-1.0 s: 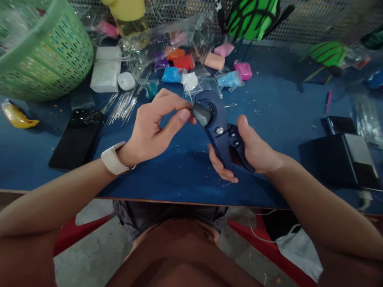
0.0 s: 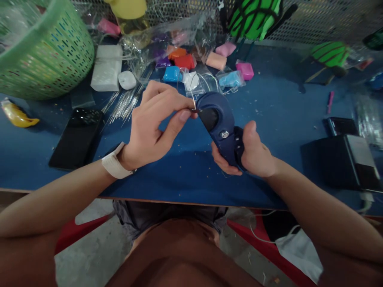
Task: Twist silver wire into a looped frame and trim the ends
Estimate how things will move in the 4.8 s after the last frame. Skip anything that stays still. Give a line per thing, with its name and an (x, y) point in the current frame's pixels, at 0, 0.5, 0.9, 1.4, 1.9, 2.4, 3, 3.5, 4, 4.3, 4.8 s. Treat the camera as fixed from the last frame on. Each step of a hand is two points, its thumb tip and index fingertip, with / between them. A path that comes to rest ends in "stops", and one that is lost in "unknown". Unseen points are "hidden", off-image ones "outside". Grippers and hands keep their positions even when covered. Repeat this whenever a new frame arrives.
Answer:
dark blue pipe cutter: (227, 140) (233, 139) (232, 151) (235, 150) (231, 147) (230, 142) (229, 141) (227, 137) (224, 133) (221, 135) (224, 136)
twisted silver wire frame: (204, 86) (209, 81) (217, 77) (219, 96) (215, 93) (213, 93) (207, 92) (208, 90) (203, 91) (203, 90) (199, 81)
left hand: (190, 111)/(197, 115) (183, 107)/(205, 110) (183, 108)/(198, 106) (183, 115)/(199, 112) (182, 111)/(206, 107) (180, 109)/(194, 111) (181, 108)/(174, 110) (180, 107)/(189, 109) (187, 111)/(189, 107) (188, 110)/(188, 108) (182, 104)/(187, 105)
right hand: (248, 114)/(225, 166) (264, 107)/(213, 169) (234, 115)/(239, 182) (232, 115)/(240, 191) (226, 115)/(240, 174) (226, 113)/(234, 170) (227, 114)/(236, 168) (225, 108)/(234, 166) (236, 102)/(228, 159) (227, 108)/(209, 160) (227, 116)/(206, 164)

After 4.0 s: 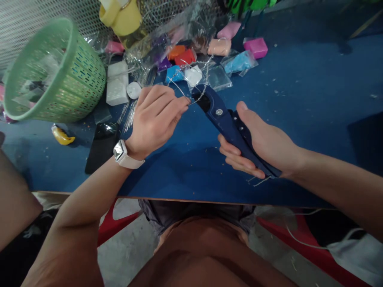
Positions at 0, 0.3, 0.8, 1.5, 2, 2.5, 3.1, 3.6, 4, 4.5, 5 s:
dark blue pipe cutter: (230, 126) (226, 128) (228, 129) (234, 132) (227, 127) (273, 87) (280, 91) stops
twisted silver wire frame: (201, 86) (200, 85) (193, 77) (195, 83) (193, 83) (204, 83) (222, 107) (225, 111) (224, 111) (220, 108) (214, 110)
left hand: (187, 109)/(190, 105) (187, 109)/(189, 106) (179, 104)/(187, 103) (181, 103)/(188, 104) (173, 89)/(185, 95) (182, 98)/(197, 101) (204, 122)/(213, 126) (207, 124)/(211, 129) (206, 121)/(209, 127) (208, 127)/(213, 131) (211, 135)/(216, 136)
right hand: (238, 90)/(239, 153) (228, 98)/(217, 157) (227, 108)/(213, 161) (230, 101)/(232, 166) (236, 99)/(221, 152) (246, 101)/(276, 75) (219, 118)/(220, 119) (217, 127)/(222, 127) (215, 127)/(220, 126) (207, 122)/(218, 129) (218, 125)/(218, 132)

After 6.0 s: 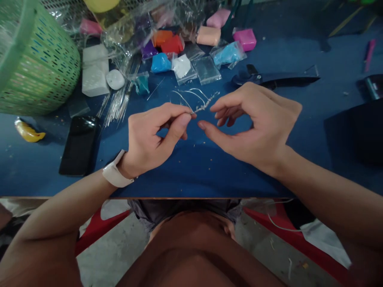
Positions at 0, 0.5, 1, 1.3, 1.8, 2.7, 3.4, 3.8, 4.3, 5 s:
dark blue pipe cutter: (267, 81) (267, 81) (267, 81) (267, 81) (267, 81) (267, 81) (267, 81) (268, 84) (238, 89) (218, 115)
twisted silver wire frame: (200, 104) (207, 109) (206, 110) (200, 107) (200, 111) (198, 106) (187, 93) (176, 83) (153, 47) (193, 91)
left hand: (192, 114)/(196, 121) (195, 119)/(198, 131) (197, 119)/(198, 133) (200, 120)/(197, 125) (198, 113)/(190, 131) (197, 112)/(196, 122) (185, 98)/(186, 112) (170, 87)/(174, 100) (150, 74)/(156, 84) (168, 107)/(176, 101)
right hand: (206, 116)/(210, 119) (204, 116)/(212, 124) (217, 116)/(214, 127) (213, 115)/(207, 122) (215, 107)/(207, 115) (195, 119)/(198, 125) (231, 108)/(253, 82) (254, 109)/(276, 71) (239, 105)/(234, 82) (212, 133)/(210, 102)

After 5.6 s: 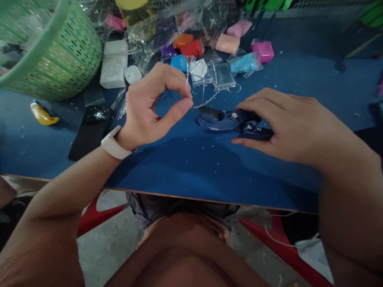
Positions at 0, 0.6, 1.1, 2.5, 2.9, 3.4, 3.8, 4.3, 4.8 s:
dark blue pipe cutter: (242, 122) (247, 111) (246, 113) (235, 120) (237, 124) (237, 126) (237, 129) (235, 128) (227, 132)
twisted silver wire frame: (210, 92) (211, 87) (203, 88) (204, 87) (212, 98) (214, 106) (212, 111) (207, 109) (200, 105)
left hand: (190, 103)/(189, 103) (200, 100)/(187, 99) (204, 107)/(196, 108) (206, 113)/(188, 110) (206, 123)/(191, 118) (201, 121)/(188, 121) (201, 123)/(186, 120) (207, 122)/(191, 116) (202, 110)/(188, 112)
right hand: (232, 141)/(233, 114) (237, 133)/(237, 102) (236, 132)/(237, 120) (228, 139)/(228, 112) (228, 137)/(235, 111) (230, 139)/(236, 113) (233, 143)/(238, 117) (230, 145)/(234, 121) (227, 149)/(230, 151)

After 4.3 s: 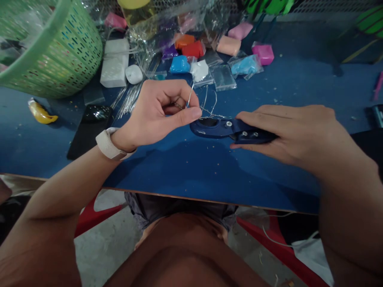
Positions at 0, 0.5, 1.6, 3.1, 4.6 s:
dark blue pipe cutter: (238, 129) (232, 133) (250, 119) (235, 142) (234, 141)
twisted silver wire frame: (209, 110) (203, 106) (187, 71) (211, 90) (212, 92)
left hand: (209, 124)/(193, 117) (205, 111)/(191, 113) (176, 58)/(166, 81) (193, 85)/(185, 101) (193, 87)/(183, 104)
right hand: (231, 147)/(235, 122) (228, 150)/(230, 152) (250, 128)/(221, 131) (237, 120)/(224, 171) (234, 119)/(228, 167)

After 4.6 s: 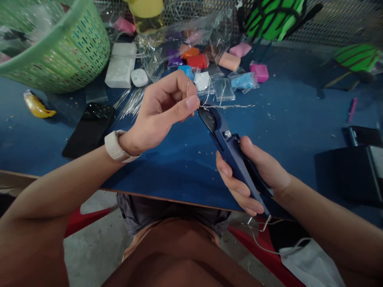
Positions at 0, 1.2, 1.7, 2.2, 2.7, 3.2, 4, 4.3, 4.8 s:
left hand: (203, 98)/(191, 112) (197, 105)/(187, 112) (201, 103)/(186, 111) (201, 105)/(187, 110) (200, 107)/(181, 108) (201, 113)/(188, 111) (194, 134)/(184, 116) (194, 133)/(182, 117) (198, 128)/(184, 119)
right hand: (235, 129)/(228, 173) (230, 134)/(223, 175) (234, 135)/(225, 174) (236, 130)/(226, 173) (232, 129)/(224, 173) (231, 129)/(222, 175) (230, 128)/(226, 179) (229, 131)/(227, 181) (230, 133)/(220, 179)

